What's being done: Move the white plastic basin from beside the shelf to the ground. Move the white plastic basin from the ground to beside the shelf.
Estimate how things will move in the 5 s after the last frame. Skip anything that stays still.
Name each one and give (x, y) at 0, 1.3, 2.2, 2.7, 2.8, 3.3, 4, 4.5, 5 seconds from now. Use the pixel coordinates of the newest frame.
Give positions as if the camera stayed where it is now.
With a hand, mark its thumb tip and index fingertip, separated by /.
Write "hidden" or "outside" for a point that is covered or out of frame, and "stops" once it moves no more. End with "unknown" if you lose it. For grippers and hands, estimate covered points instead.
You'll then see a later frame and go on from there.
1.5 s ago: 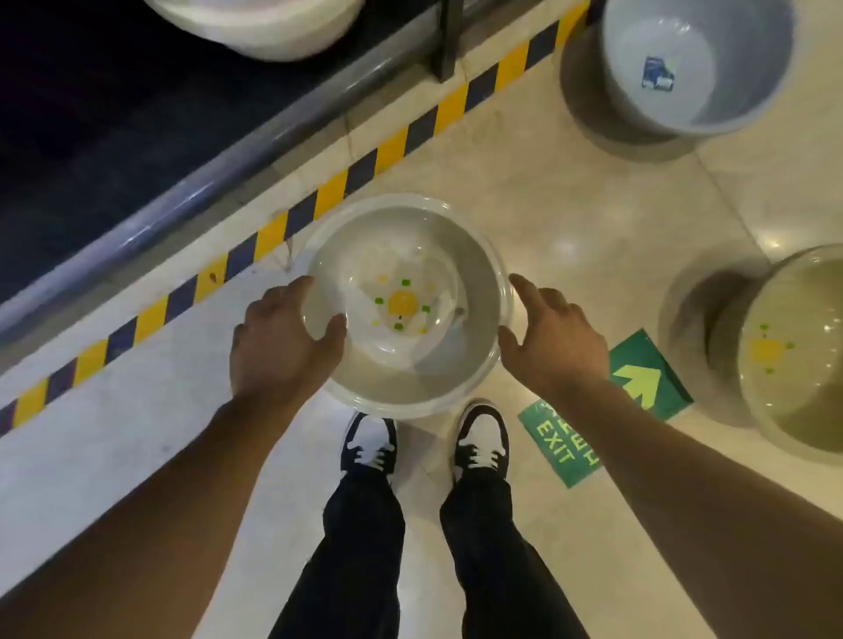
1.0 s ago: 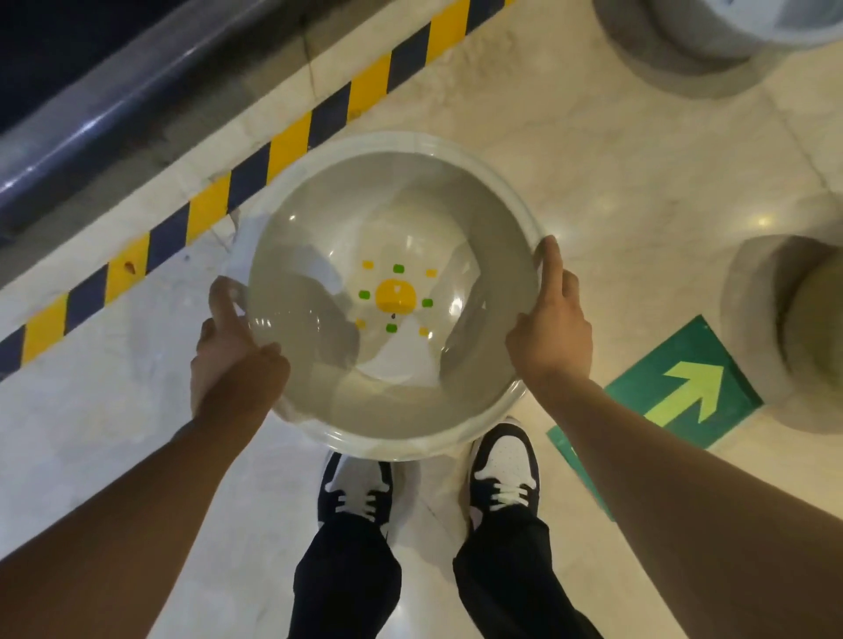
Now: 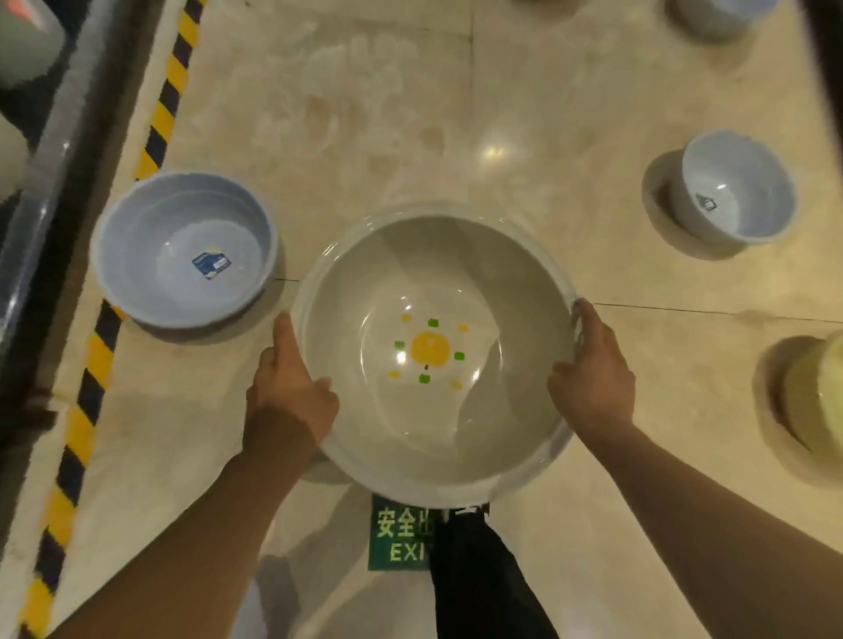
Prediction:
white plastic basin: (435, 353) (504, 323) stops
left hand: (330, 383)/(288, 312) (471, 286)/(468, 253) unknown
right hand: (564, 372)/(582, 301) (566, 321)/(589, 294) unknown

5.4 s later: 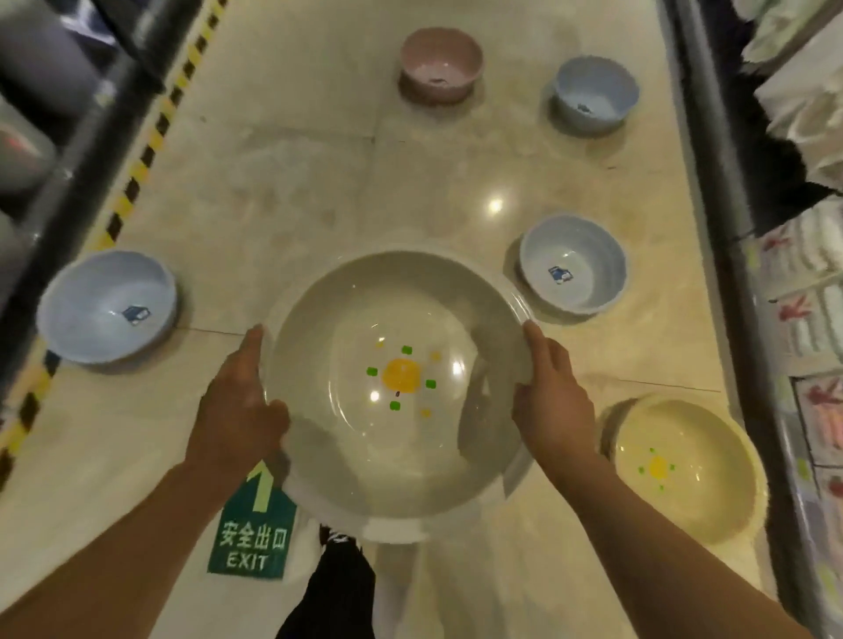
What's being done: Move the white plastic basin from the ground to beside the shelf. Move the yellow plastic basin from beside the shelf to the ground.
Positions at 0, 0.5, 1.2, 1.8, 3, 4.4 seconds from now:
white plastic basin: (399, 393) (284, 371) (299, 363) (307, 339) hidden hidden
yellow plastic basin: (688, 469) (688, 469) (688, 469) (688, 469) (688, 469) (316, 322)
left hand: (277, 407)/(258, 328) (213, 419)/(193, 379) (252, 405)/(233, 382) (312, 320)/(301, 298) (655, 443)/(669, 407) (218, 346)/(207, 307)
right hand: (521, 385)/(528, 323) (368, 342)/(355, 309) (363, 351)/(360, 322) (376, 314)/(381, 288) (739, 526)/(778, 518) (392, 301)/(392, 262)

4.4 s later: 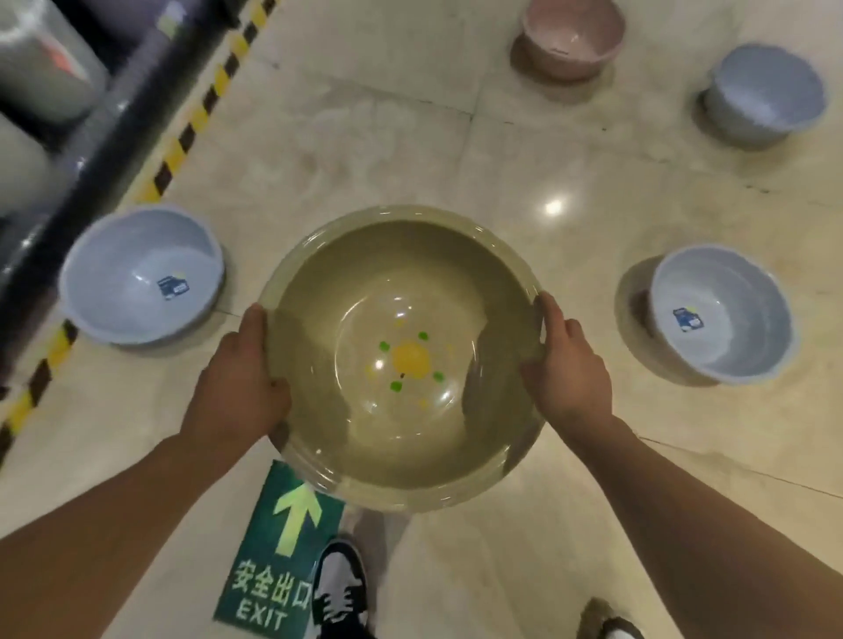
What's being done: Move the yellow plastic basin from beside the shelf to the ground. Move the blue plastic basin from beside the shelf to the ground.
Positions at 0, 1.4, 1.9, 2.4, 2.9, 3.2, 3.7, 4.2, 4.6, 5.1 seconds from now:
yellow plastic basin: (403, 357) (385, 412) (385, 412) (385, 412) (385, 412) (385, 412) (385, 412) hidden hidden hidden
blue plastic basin: (142, 274) (142, 274) (142, 274) (142, 274) (147, 275) (155, 264) (277, 103) outside outside outside
left hand: (275, 387)/(267, 325) (268, 380)/(258, 339) (24, 281)/outside (13, 288)/outside (83, 309)/(60, 266) (80, 293)/(62, 250) (181, 74)/(193, 23) outside outside outside
right hand: (529, 355)/(540, 298) (410, 365)/(416, 321) (207, 210)/(201, 159) (141, 225)/(146, 191) (202, 251)/(190, 212) (215, 239)/(208, 201) (342, 100)/(367, 46) outside outside outside

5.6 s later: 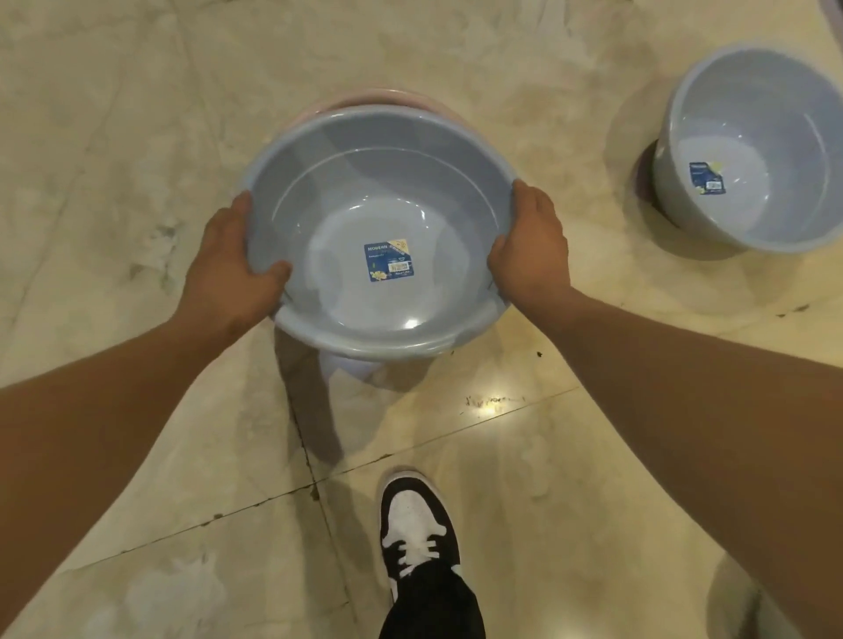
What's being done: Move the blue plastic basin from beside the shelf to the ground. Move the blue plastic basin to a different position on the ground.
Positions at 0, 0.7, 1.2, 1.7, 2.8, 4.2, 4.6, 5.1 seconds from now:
blue plastic basin: (382, 233) (459, 394) (482, 444) (482, 444) (482, 444) hidden hidden hidden
blue plastic basin: outside outside outside outside outside (558, 511) (524, 490) (578, 519)
left hand: (288, 263)/(244, 193) (376, 486)/(360, 399) (430, 550)/(430, 459) outside outside (437, 608)/(415, 547) (424, 550)/(394, 494) (706, 551)/(656, 448)
right hand: (505, 240)/(514, 185) (580, 461)/(593, 393) (660, 578)/(692, 509) outside outside (720, 526)/(729, 441) (651, 487)/(659, 430) outside

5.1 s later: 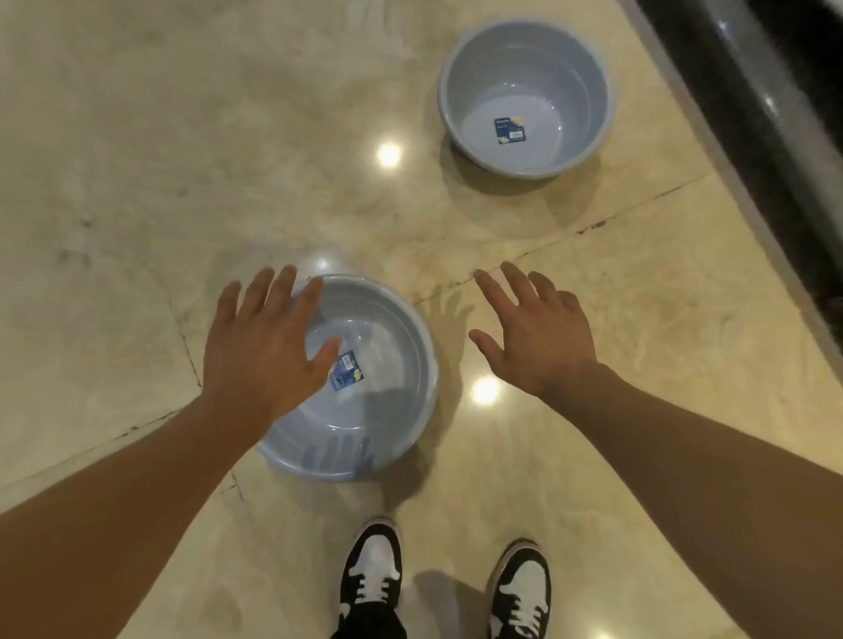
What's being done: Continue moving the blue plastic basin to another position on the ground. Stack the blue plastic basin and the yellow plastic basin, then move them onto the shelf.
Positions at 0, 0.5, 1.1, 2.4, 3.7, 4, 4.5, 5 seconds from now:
blue plastic basin: (524, 99) (524, 99) (524, 99) (303, 193) (331, 377) (324, 378) (326, 392) outside
left hand: (331, 337)/(307, 283) (542, 170)/(518, 98) (497, 165)/(469, 135) (292, 295)/(224, 285) (369, 454)/(322, 462) (321, 447)/(247, 471) (335, 488)/(270, 509) outside
right hand: (475, 330)/(484, 268) (743, 212)/(744, 134) (639, 157)/(638, 123) (408, 143)/(381, 74) (384, 315)/(351, 278) (348, 305)/(310, 268) (337, 300)/(294, 280) outside

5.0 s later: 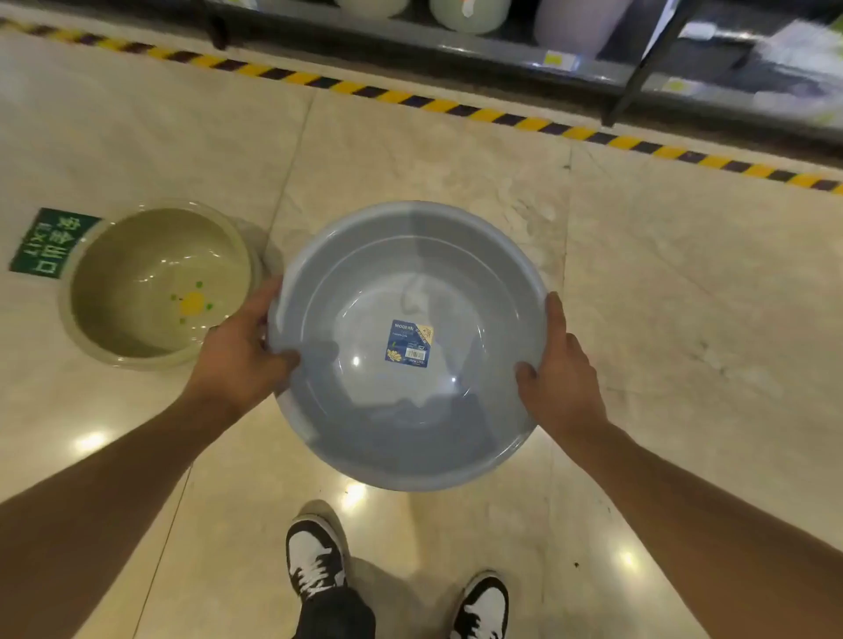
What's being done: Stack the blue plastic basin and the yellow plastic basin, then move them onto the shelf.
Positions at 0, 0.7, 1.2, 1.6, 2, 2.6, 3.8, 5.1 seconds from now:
blue plastic basin: (411, 345) (26, 224) (82, 226) (125, 263) (130, 267) (139, 272) hidden hidden
left hand: (308, 353)/(294, 267) outside (19, 277)/outside (66, 322)/(37, 300) (81, 324)/(50, 305) (93, 308)/(51, 297) unknown
right hand: (524, 361)/(558, 292) (159, 176)/(139, 107) (165, 185)/(146, 142) (197, 225)/(179, 185) (205, 234)/(190, 198) (207, 237)/(209, 198) unknown

